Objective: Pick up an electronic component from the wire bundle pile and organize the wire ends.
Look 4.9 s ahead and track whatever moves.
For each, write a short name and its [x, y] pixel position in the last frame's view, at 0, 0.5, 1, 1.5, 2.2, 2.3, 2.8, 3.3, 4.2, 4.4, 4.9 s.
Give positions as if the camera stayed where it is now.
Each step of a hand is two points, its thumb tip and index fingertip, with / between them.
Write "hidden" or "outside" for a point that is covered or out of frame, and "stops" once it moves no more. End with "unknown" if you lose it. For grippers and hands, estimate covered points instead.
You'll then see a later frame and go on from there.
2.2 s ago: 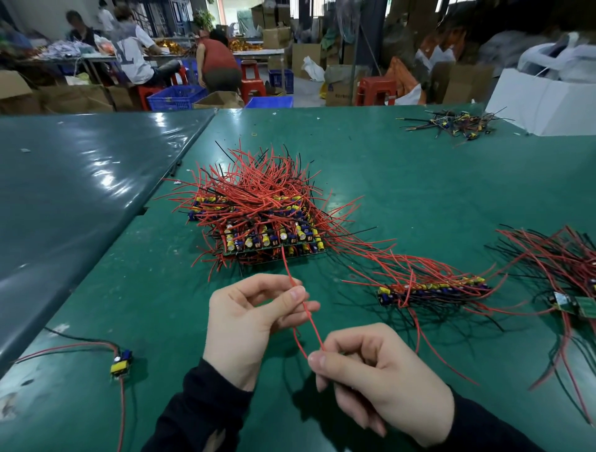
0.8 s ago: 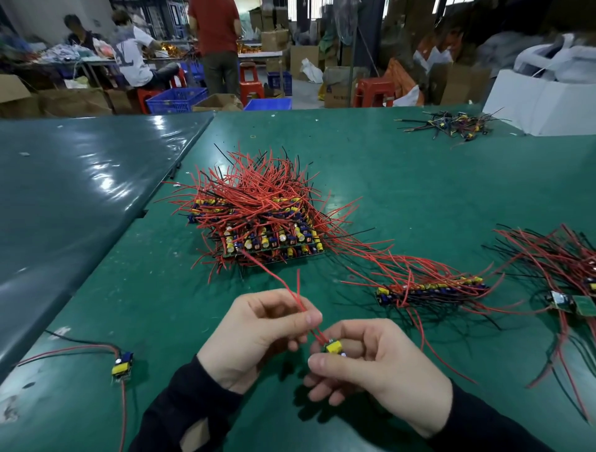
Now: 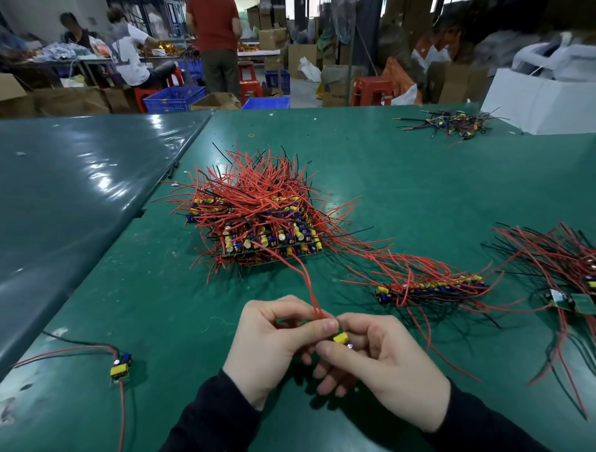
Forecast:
small circuit board with red and black wires: [341, 338] [343, 364] [345, 351] [345, 355] [325, 357] [321, 355] [315, 364] [312, 364] [324, 359] [321, 360] [339, 392]
left hand: [340, 331]/[334, 330] [335, 328]/[331, 323] [330, 316]/[336, 306] [319, 296]/[324, 296] [292, 287]/[303, 291] [289, 287]/[300, 292] [281, 287]/[292, 285] [258, 274]/[272, 279] [307, 296]/[311, 309] [299, 289]/[311, 302] [283, 284]/[292, 281]
right hand: [314, 346]/[311, 349] [320, 341]/[312, 368] [327, 324]/[328, 355] [321, 329]/[337, 368] [311, 350]/[327, 387] [311, 354]/[325, 389] [308, 366]/[324, 400] [305, 363]/[321, 400] [311, 349]/[330, 385] [311, 356]/[325, 389] [305, 366]/[323, 400]

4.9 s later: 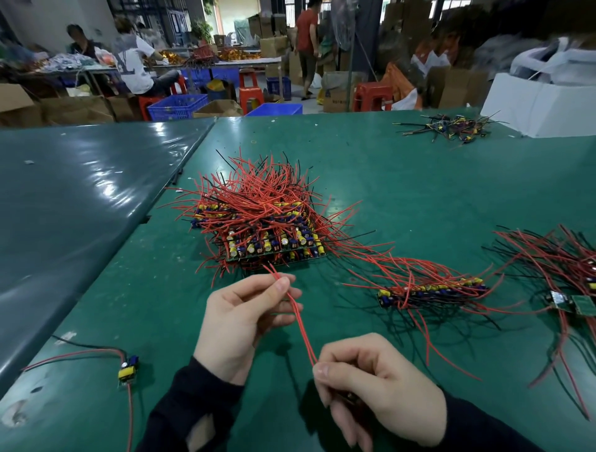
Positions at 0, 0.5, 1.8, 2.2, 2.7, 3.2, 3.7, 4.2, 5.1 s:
small circuit board with red and black wires: [343, 391] [347, 392] [315, 325] [330, 344] [333, 323] [352, 307] [358, 299] [365, 289] [379, 277]
left hand: [287, 287]/[296, 284] [275, 276]/[282, 278] [161, 245]/[204, 262] [349, 353]/[352, 358] [355, 339]/[355, 327] [344, 329]/[354, 352] [349, 324]/[354, 354] [339, 323]/[347, 353] [338, 341]/[340, 365]
right hand: [309, 366]/[327, 400] [310, 358]/[303, 384] [336, 322]/[331, 339] [344, 321]/[341, 327] [331, 314]/[341, 315] [356, 303]/[349, 306] [365, 292]/[355, 300] [375, 282]/[364, 286] [394, 271]/[377, 276]

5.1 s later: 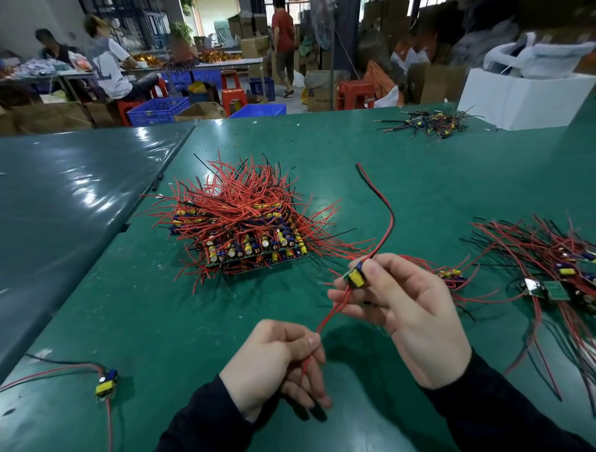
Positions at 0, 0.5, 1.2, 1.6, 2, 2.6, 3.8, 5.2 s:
small circuit board with red and black wires: [357, 276] [323, 333] [329, 358] [326, 373] [318, 374] [323, 394] [325, 380] [328, 370]
left hand: [320, 342]/[322, 367] [299, 309]/[315, 297] [327, 326]/[312, 327] [289, 296]/[300, 296] [281, 295]/[286, 290] [275, 295]/[284, 285] [251, 286]/[257, 298] [280, 300]/[295, 299]
right hand: [368, 269]/[353, 275] [320, 317]/[314, 333] [312, 335]/[317, 366] [305, 349]/[312, 378] [299, 348]/[298, 368] [296, 361]/[292, 379] [305, 359]/[315, 387] [306, 343]/[318, 372]

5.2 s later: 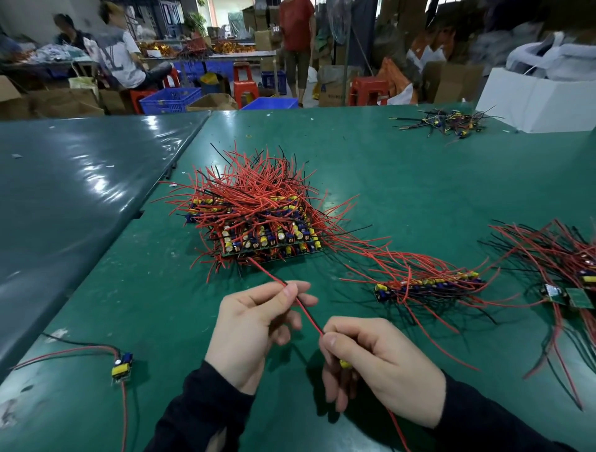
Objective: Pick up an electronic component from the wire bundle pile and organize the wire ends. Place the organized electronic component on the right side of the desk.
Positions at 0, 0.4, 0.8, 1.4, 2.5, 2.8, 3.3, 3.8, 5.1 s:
small circuit board with red and black wires: [344, 363] [337, 372] [335, 374] [332, 362] outside hidden hidden hidden hidden
strip of wired circuit boards: [429, 284] [429, 284] [429, 284] [429, 284] [429, 284] [429, 284] [423, 286] [343, 294] [358, 310]
small circuit board with red and black wires: hidden hidden hidden hidden hidden hidden [382, 290] [313, 295] [316, 295]
left hand: [297, 291]/[311, 291] [274, 280]/[281, 287] [272, 276]/[265, 301] [259, 266]/[275, 275] [288, 273]/[305, 289] [293, 283]/[307, 293] [290, 291]/[304, 301] [306, 287]/[316, 297] [319, 291]/[326, 298]
right hand: [323, 335]/[335, 364] [316, 346]/[330, 375] [314, 346]/[328, 374] [329, 352]/[338, 376] [574, 243]/[584, 254] [554, 261]/outside [417, 295]/[407, 257] [366, 301]/[358, 294] [335, 309]/[353, 313]

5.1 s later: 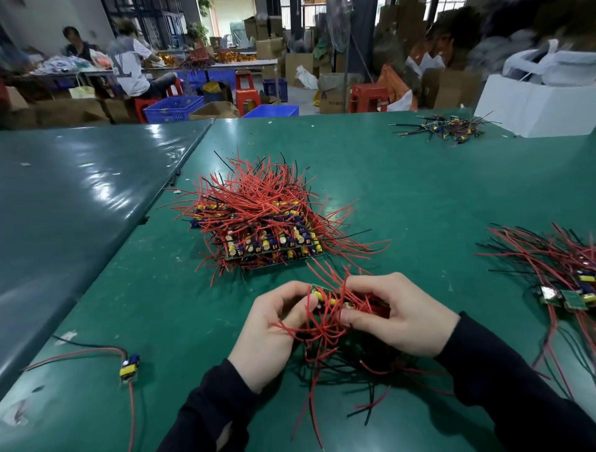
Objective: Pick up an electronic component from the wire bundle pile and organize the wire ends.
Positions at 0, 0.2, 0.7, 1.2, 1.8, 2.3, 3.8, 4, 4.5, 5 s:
strip of wired circuit boards: [358, 312] [356, 312] [361, 317] [377, 300] [362, 294] [401, 287] stops
small circuit board with red and black wires: [318, 298] [315, 296] [318, 304] [287, 276] [229, 252] [318, 299] [322, 311] [323, 313] [322, 321] [320, 324]
left hand: [320, 294]/[327, 301] [314, 292]/[325, 300] [317, 305]/[328, 309] [288, 283]/[288, 278] [219, 252]/[232, 250] [314, 290]/[316, 307] [335, 323]/[331, 301] [323, 311]/[330, 310] [321, 307]/[325, 308] [322, 313]/[323, 313]
right hand: [336, 312]/[353, 316] [329, 308]/[340, 312] [335, 320]/[338, 324] [357, 288]/[355, 258] [363, 280]/[355, 272] [311, 318]/[310, 293] [312, 311]/[302, 333] [317, 316]/[302, 338] [308, 326]/[305, 345] [311, 330]/[309, 350]

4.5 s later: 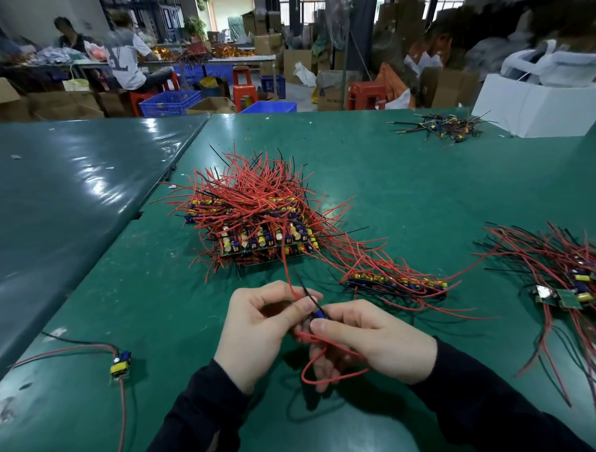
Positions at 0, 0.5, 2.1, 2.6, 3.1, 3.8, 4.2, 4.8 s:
small circuit board with red and black wires: [318, 318] [316, 320] [327, 350] [327, 360] [321, 359] [319, 360] [331, 367] [339, 372]
left hand: [317, 303]/[321, 304] [318, 308]/[318, 309] [306, 294]/[314, 290] [308, 319]/[304, 287] [277, 268]/[298, 275] [265, 267]/[283, 263] [276, 277]/[288, 283] [263, 260]/[269, 283]
right hand: [304, 322]/[300, 341] [306, 326]/[304, 346] [306, 329]/[316, 363] [362, 428]/outside [280, 325]/[298, 366] [301, 331]/[300, 365] [298, 316]/[292, 343] [295, 326]/[296, 353]

